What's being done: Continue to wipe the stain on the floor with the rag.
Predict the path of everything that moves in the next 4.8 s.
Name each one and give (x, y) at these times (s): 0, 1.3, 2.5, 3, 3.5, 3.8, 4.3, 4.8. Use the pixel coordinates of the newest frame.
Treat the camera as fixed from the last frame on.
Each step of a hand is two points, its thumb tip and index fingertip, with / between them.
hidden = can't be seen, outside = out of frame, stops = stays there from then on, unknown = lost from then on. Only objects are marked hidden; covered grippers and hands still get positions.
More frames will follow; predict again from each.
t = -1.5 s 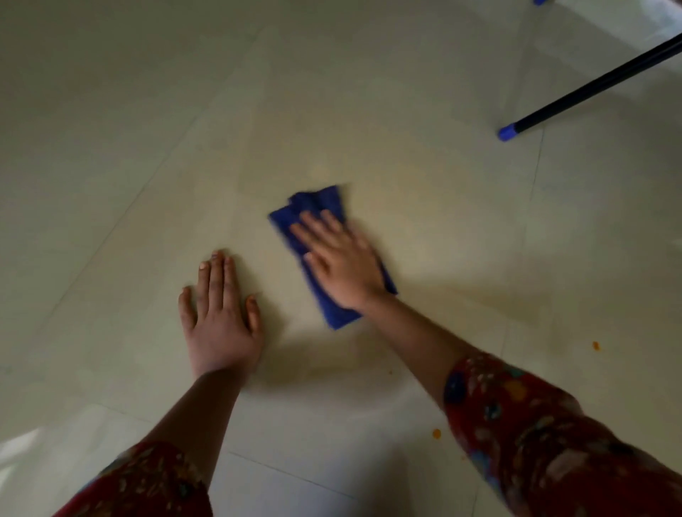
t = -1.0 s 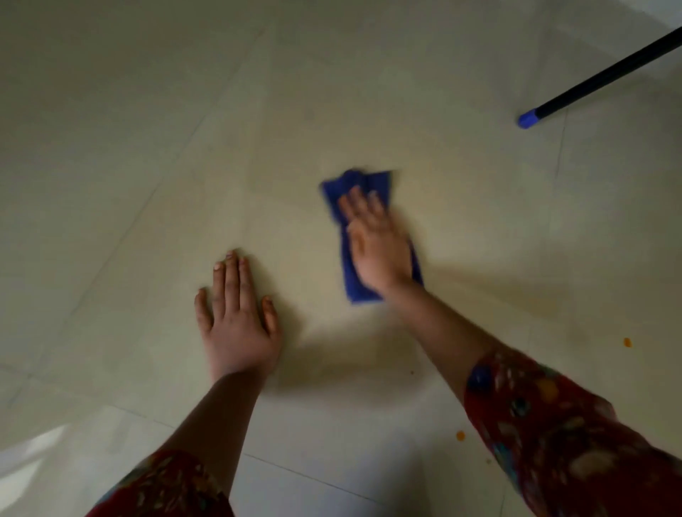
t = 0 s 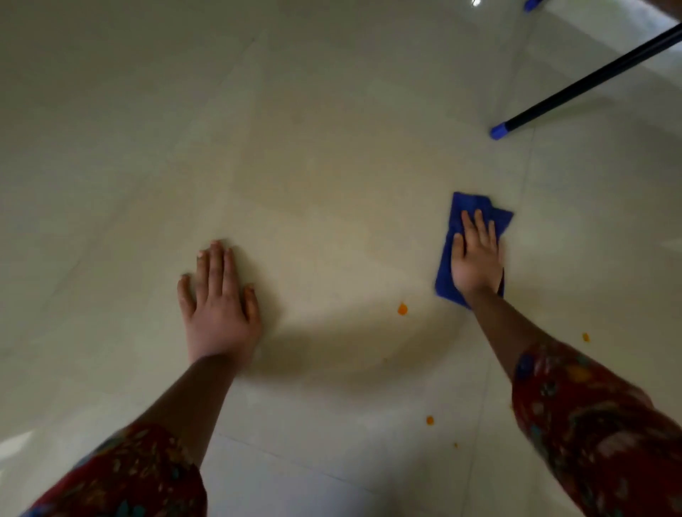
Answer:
blue rag: (473, 250) (424, 295) (390, 378) (456, 420) (485, 446) (576, 465) (598, 466) (600, 394)
left hand: (248, 289)/(224, 250) (297, 360)/(288, 315) (298, 361)/(290, 315) (336, 385)/(344, 343) (445, 461)/(425, 390) stops
right hand: (459, 235)/(467, 216) (405, 284)/(407, 257) (365, 375)/(361, 338) (432, 410)/(429, 370) (464, 437)/(460, 396) (557, 445)/(557, 407) (575, 442)/(589, 413) (591, 376)/(608, 357)

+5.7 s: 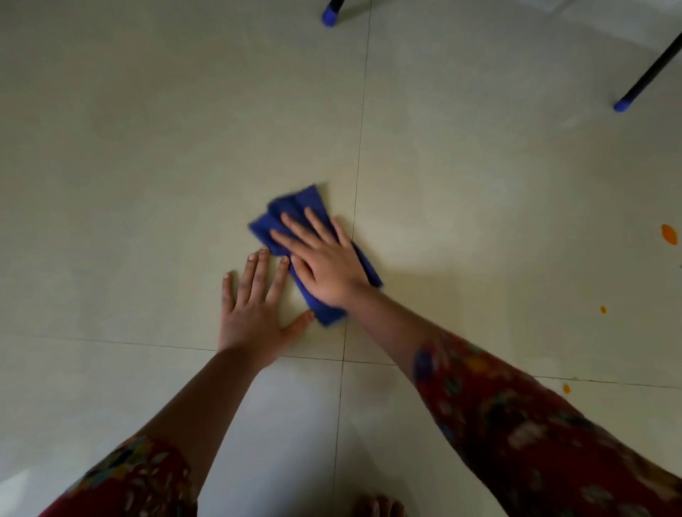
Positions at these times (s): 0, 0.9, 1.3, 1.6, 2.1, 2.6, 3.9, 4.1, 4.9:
blue rag: (315, 254) (441, 312) (468, 364) (375, 379) (412, 341) (455, 354) (560, 414) (526, 424) outside
left hand: (312, 309)/(286, 258) (284, 347)/(272, 304) (291, 353)/(286, 316) (271, 338)/(274, 310) (360, 284)/(367, 289) (455, 297)/(483, 314) (572, 366)/(570, 365) (484, 402)/(497, 376) outside/(544, 514)
right hand: (295, 258)/(281, 228) (417, 297)/(430, 271) (454, 343)/(467, 317) (375, 353)/(375, 325) (467, 301)/(407, 301) (472, 341)/(465, 324) outside/(556, 376) (587, 388)/(553, 386) outside

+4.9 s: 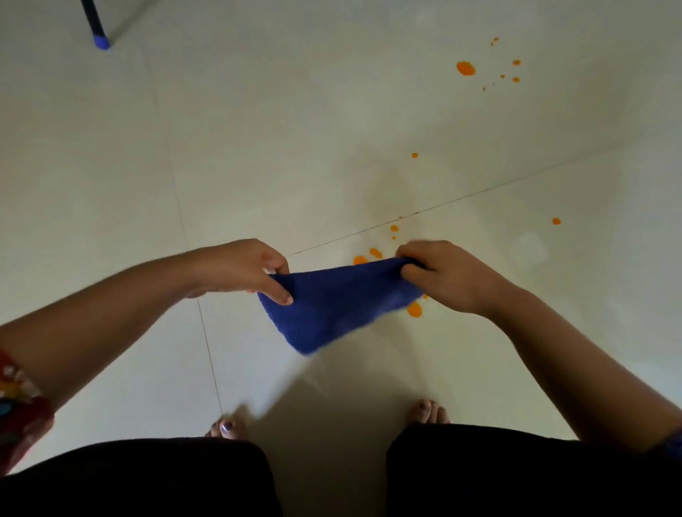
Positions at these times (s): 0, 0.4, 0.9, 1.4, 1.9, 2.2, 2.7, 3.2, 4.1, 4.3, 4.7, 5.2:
blue rag: (336, 300) (373, 306) (397, 297) (434, 272) (466, 283) (455, 315) (461, 309) (447, 278) (383, 215) (379, 275) (301, 252) (317, 204)
left hand: (291, 303)/(288, 297) (307, 262)/(304, 240) (303, 322)/(293, 247) (304, 321)/(292, 245) (303, 320)/(295, 246) (330, 304)/(329, 228) (330, 305)/(329, 231) (333, 303)/(330, 231) (276, 251)/(268, 219) (251, 254)/(246, 226) (242, 252)/(240, 224) (243, 250)/(239, 223)
right hand: (406, 267)/(409, 282) (421, 262)/(409, 236) (373, 305)/(363, 279) (406, 281)/(398, 254) (429, 295)/(432, 261) (430, 323)/(419, 295) (435, 309)/(434, 282) (418, 287)/(412, 259) (355, 221)/(350, 200) (363, 303)/(340, 279) (269, 253)/(264, 227) (289, 195)/(296, 170)

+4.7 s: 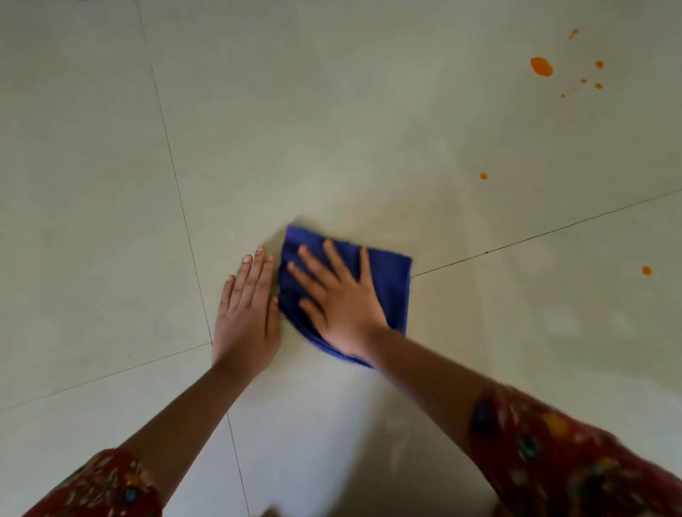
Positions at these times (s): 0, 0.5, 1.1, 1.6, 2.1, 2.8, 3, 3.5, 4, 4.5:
blue rag: (344, 296) (363, 233) (345, 319) (369, 386) (411, 370) (425, 330) (404, 259) (429, 269) (458, 263) (544, 235)
left hand: (271, 297)/(268, 258) (273, 295)/(267, 256) (271, 296)/(270, 259) (302, 294)/(298, 258) (337, 313)/(332, 273) (304, 300)/(298, 265) (280, 295)/(274, 261) (274, 291)/(274, 268) (344, 234)/(348, 219) (465, 216)/(454, 190)
right hand: (304, 298)/(297, 261) (330, 220)/(338, 187) (305, 322)/(301, 286) (334, 388)/(323, 348) (376, 367)/(369, 326) (394, 318)/(388, 283) (374, 234)/(387, 203) (398, 243)/(410, 212) (423, 267)/(410, 230) (511, 231)/(508, 199)

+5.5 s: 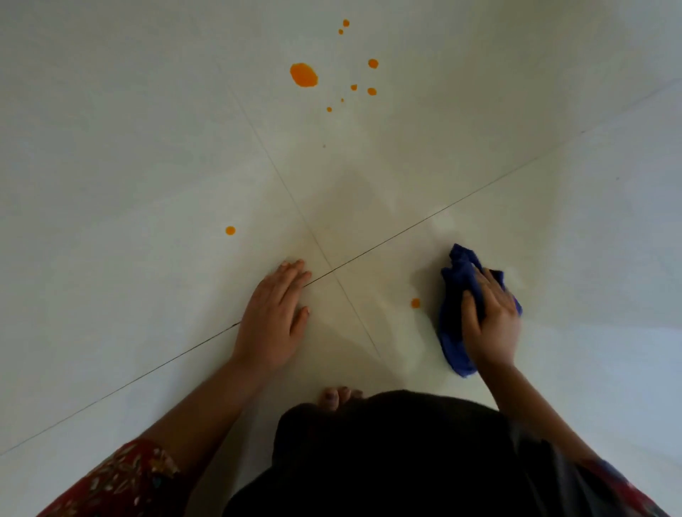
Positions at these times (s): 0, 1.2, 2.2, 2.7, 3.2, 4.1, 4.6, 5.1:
blue rag: (474, 307) (373, 258) (319, 271) (278, 264) (244, 276) (341, 213) (270, 215) (324, 112)
left hand: (305, 305)/(306, 272) (223, 279)/(205, 248) (222, 276)/(205, 248) (160, 279)/(148, 254) (116, 283)/(101, 261) (180, 238)/(181, 212) (109, 217)/(120, 195) (203, 118)/(220, 112)
right hand: (467, 290)/(465, 265) (339, 265)/(334, 226) (303, 302)/(272, 277) (256, 303)/(227, 278) (228, 311)/(191, 291) (297, 207)/(298, 172) (290, 153)/(274, 166) (355, 39)/(329, 76)

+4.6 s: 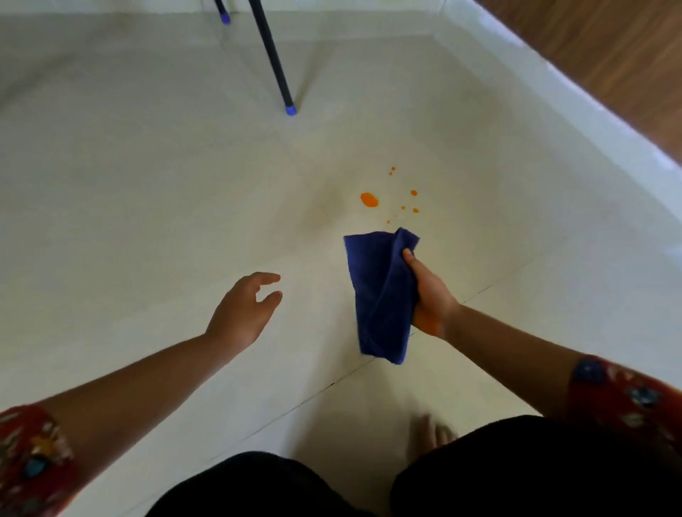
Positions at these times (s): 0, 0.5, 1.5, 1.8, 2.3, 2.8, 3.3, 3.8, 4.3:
blue rag: (382, 290) (409, 224) (446, 224) (455, 227) (445, 224) (454, 191) (412, 214) (422, 202) (432, 218)
left hand: (277, 289)/(281, 275) (344, 228)/(352, 225) (374, 227)/(363, 201) (382, 227)/(346, 189) (380, 228)/(346, 188) (403, 205)/(381, 178) (414, 173)/(412, 182) (402, 172)/(392, 189) (395, 229)/(374, 226)
right hand: (402, 250)/(384, 258) (434, 187)/(408, 203) (429, 207)/(443, 199) (439, 220)/(443, 208) (434, 210)/(426, 205) (466, 185)/(457, 188) (471, 212)/(431, 223) (455, 182)/(460, 163) (456, 185)/(447, 162)

